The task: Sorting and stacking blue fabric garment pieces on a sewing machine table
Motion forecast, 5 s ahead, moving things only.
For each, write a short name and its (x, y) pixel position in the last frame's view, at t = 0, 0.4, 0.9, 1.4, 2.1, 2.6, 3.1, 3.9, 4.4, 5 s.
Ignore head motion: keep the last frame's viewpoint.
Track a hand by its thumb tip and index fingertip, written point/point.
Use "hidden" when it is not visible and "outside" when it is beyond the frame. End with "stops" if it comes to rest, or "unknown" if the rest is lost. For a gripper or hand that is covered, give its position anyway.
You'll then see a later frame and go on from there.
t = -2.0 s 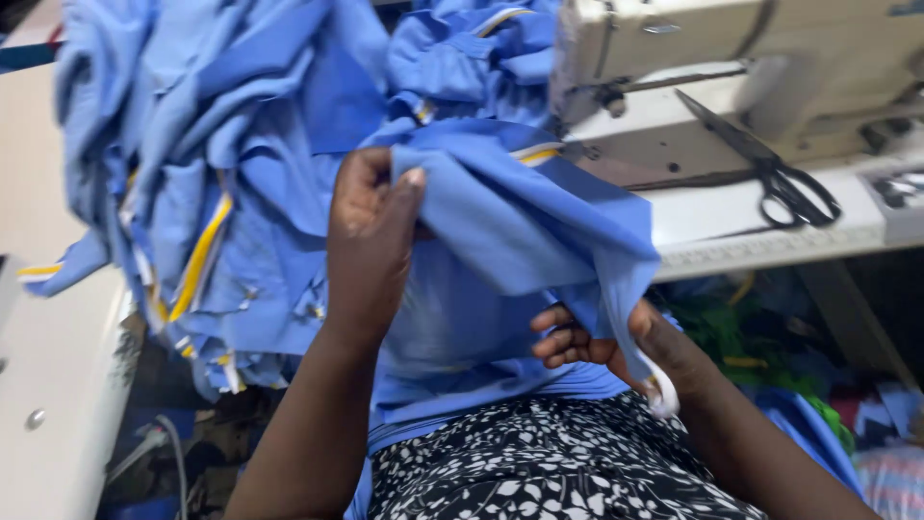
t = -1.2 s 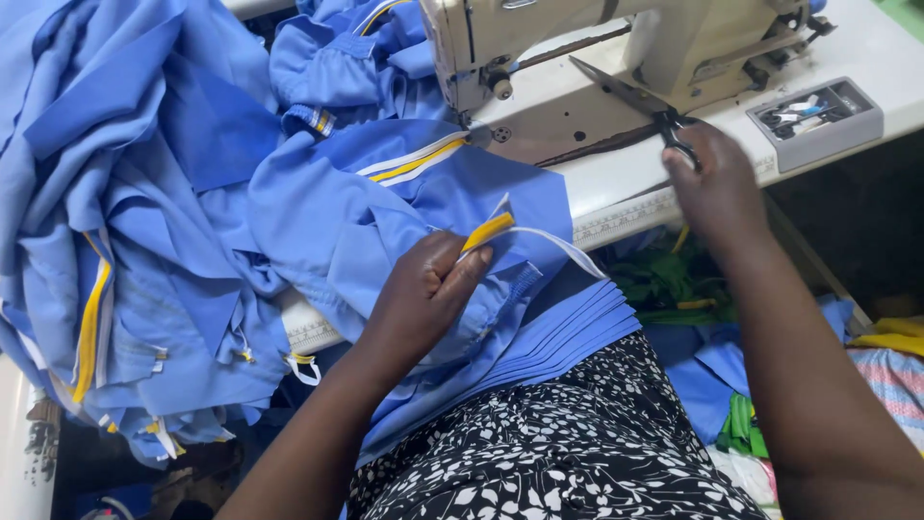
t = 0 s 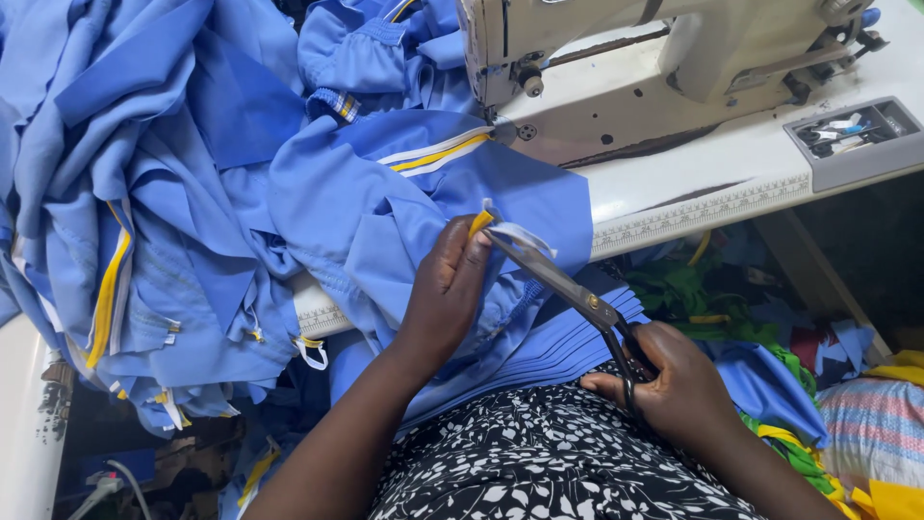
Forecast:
black-handled tailor scissors: (595, 311) (594, 316) (670, 182) (681, 143) stops
light blue sleeve with striped trim: (469, 289) (462, 291) (460, 293) (439, 290) (522, 256) (536, 254) (518, 278) (556, 278) (558, 271) (516, 265)
left hand: (483, 233)/(501, 233) (496, 245)/(520, 235) (464, 243)/(467, 231) (452, 182)/(475, 127) (430, 73)/(444, 76) (508, 131)/(507, 123) (581, 159)/(572, 136) (586, 169)/(585, 171) (590, 176)/(598, 168) (526, 189)/(516, 155)
right hand: (586, 381)/(633, 372) (587, 379)/(607, 382) (678, 239)/(689, 243) (469, 283)/(476, 281) (539, 272)/(511, 266) (575, 228)/(562, 188) (538, 285)/(523, 286) (601, 281)/(595, 236) (600, 282)/(594, 245) (561, 241)/(554, 210)

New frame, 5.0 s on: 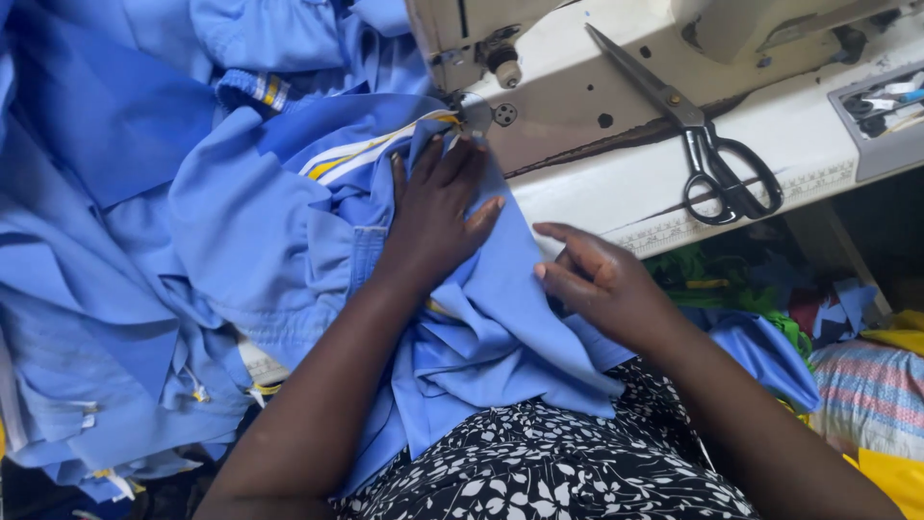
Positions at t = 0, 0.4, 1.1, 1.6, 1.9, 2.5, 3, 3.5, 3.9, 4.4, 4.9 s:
light blue sleeve with striped trim: (491, 296) (479, 298) (472, 275) (461, 294) (445, 290) (446, 273) (390, 315) (365, 331) (346, 326) (393, 329) (430, 268)
blue garment panel with attached sleeve: (289, 217) (289, 217) (289, 217) (289, 217) (289, 217) (269, 241) (273, 212) (353, 228) (382, 240) (373, 219) (323, 232)
left hand: (499, 202)/(484, 154) (488, 190)/(475, 138) (479, 184)/(481, 140) (476, 208)/(470, 184) (419, 330)/(369, 345) (515, 389)/(502, 308) (321, 281)/(336, 243) (300, 259)/(320, 230) (302, 255)/(322, 230) (389, 292)/(391, 257) (493, 305)/(502, 287)
right hand: (545, 272)/(535, 228) (744, 79)/(765, 61) (822, 46)/(840, 89) (824, 47)/(820, 44) (542, 180)/(531, 155) (514, 377)/(512, 360) (472, 350)/(471, 338) (493, 350)/(494, 346) (519, 386)/(505, 375) (545, 357)/(558, 289) (561, 360)/(542, 340)

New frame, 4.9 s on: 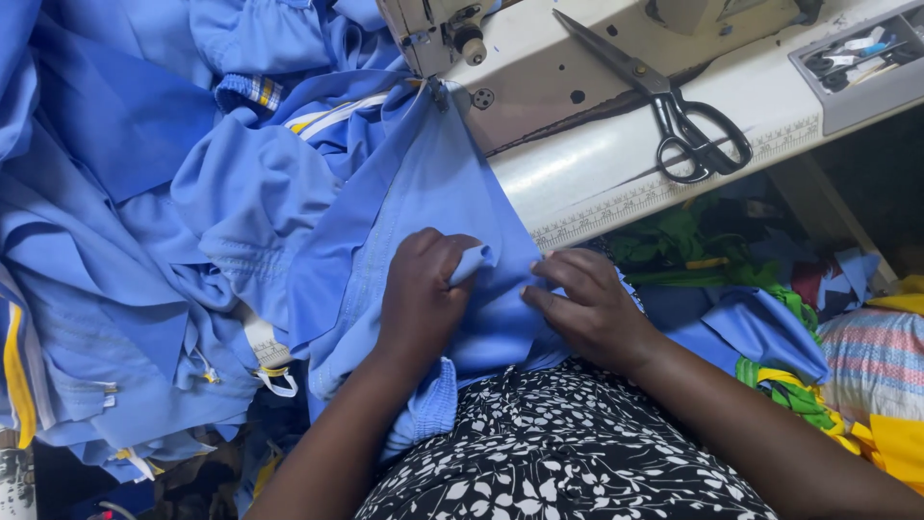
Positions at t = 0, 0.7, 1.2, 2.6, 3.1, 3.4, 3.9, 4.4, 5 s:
light blue sleeve with striped trim: (411, 231) (404, 229) (388, 226) (386, 209) (391, 204) (390, 213) (379, 222) (364, 194) (365, 183)
blue garment panel with attached sleeve: (310, 202) (297, 198) (286, 192) (282, 182) (281, 182) (283, 179) (274, 183) (257, 153) (253, 146)
left hand: (473, 264)/(479, 245) (462, 290)/(478, 254) (463, 240)/(472, 205) (472, 208)/(467, 196) (488, 224)/(476, 221) (492, 244)/(492, 231) (469, 205)/(472, 195) (446, 144)/(445, 133) (434, 152)/(447, 133)
right hand: (540, 311)/(522, 295) (519, 330)/(506, 320) (500, 297)/(490, 285) (494, 260)/(485, 251) (497, 256)/(487, 251) (496, 268)/(490, 257) (472, 227)/(470, 216) (448, 169)/(448, 161) unknown

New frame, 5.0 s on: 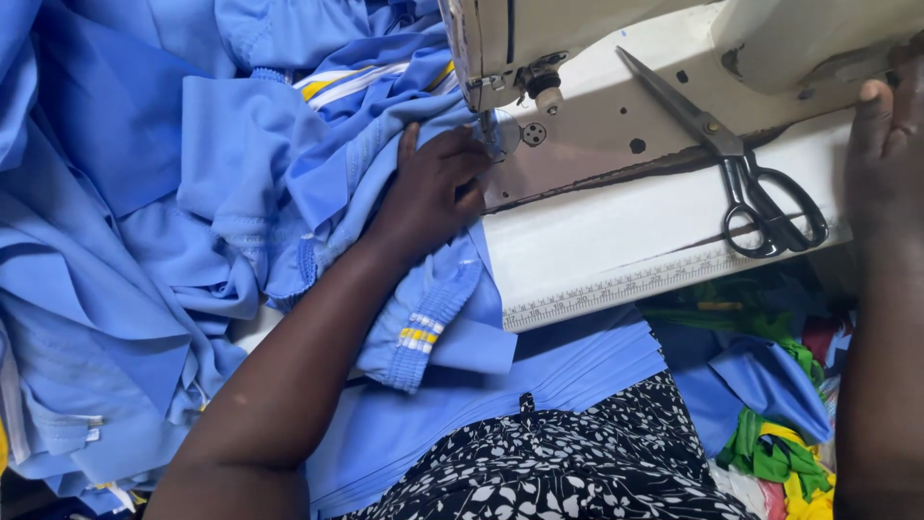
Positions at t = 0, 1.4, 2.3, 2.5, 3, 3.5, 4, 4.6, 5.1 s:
light blue sleeve with striped trim: (397, 217) (315, 172) (280, 116) (259, 95) (299, 130) (350, 174) outside (342, 54) (342, 54)
blue garment panel with attached sleeve: (274, 159) (285, 136) (321, 99) (354, 20) (344, 8) (344, 8) outside hidden hidden
plain blue fabric panel: hidden hidden hidden hidden (494, 364) (494, 364) (494, 364) (494, 364) (492, 401)
left hand: (476, 191)/(492, 172) (460, 168)/(468, 147) (443, 173)/(456, 149) (442, 180)/(460, 132) (447, 176)/(466, 143) (404, 267)/(402, 240) (476, 1)/outside (428, 285)/(395, 242) (474, 407)/(472, 382)

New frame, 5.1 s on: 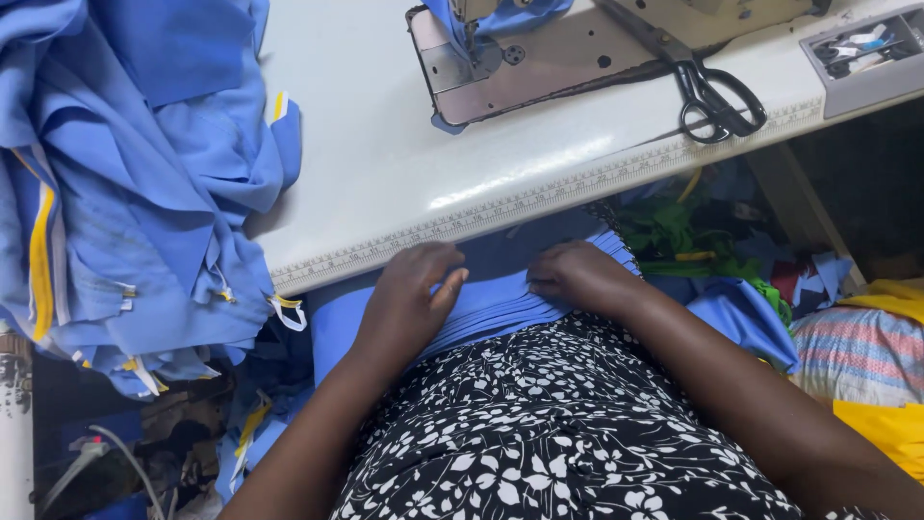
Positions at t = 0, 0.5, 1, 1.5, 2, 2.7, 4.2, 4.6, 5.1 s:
plain blue fabric panel: (484, 282) (469, 272) (345, 162) (304, 214) (317, 258) (449, 280) (379, 250) (414, 228) (388, 233)
left hand: (467, 276)/(466, 259) (328, 294)/(342, 273) (243, 273)/(239, 222) (413, 166)/(408, 170) (467, 247)/(452, 262) (237, 213)/(306, 210) (416, 117)/(393, 118) (421, 125)/(388, 85) outside
right hand: (530, 291)/(530, 282) (598, 257)/(596, 220) (607, 223)/(574, 167) (473, 249)/(454, 231) (492, 306)/(485, 259) (585, 199)/(592, 192) (606, 260)/(621, 278) (476, 231)/(471, 177) (468, 235)/(455, 173)

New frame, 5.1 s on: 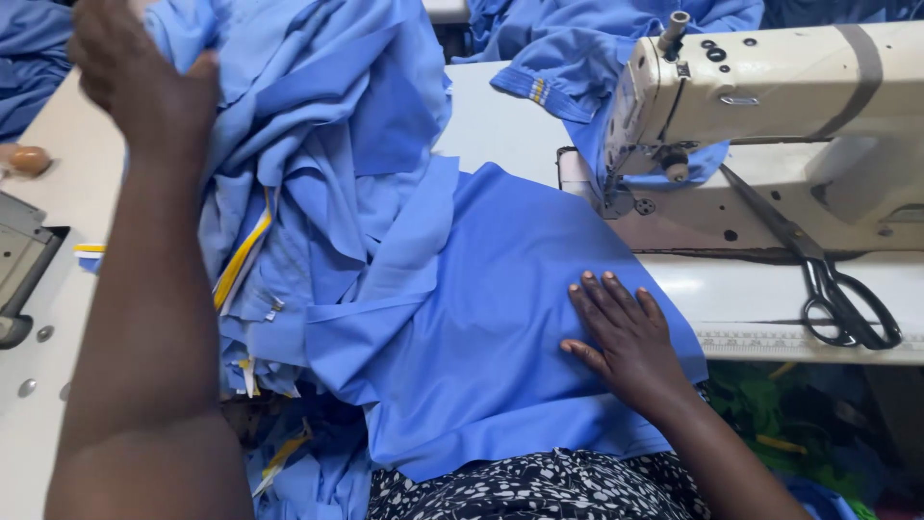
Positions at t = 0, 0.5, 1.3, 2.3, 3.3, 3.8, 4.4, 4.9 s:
plain blue fabric panel: (498, 318) (498, 318) (498, 318) (498, 318) (500, 399) (450, 323) (454, 301) (449, 284)
light blue sleeve with striped cuff: (195, 43) (179, 101) (492, 305) (555, 305) (578, 303) (579, 293) (583, 286) (580, 277)
left hand: (207, 59)/(134, 24) (28, 7)/(37, 58) (431, 178)/(414, 209) (576, 196)/(565, 190) (593, 202)/(593, 202) (622, 263)/(616, 221) (626, 257)/(627, 211) (624, 258)/(632, 217)
right hand: (567, 347)/(573, 289) (557, 351)/(557, 296) (621, 316)/(599, 329) (652, 371)/(634, 357) (705, 346)/(721, 327) (757, 294)/(758, 289) outside outside

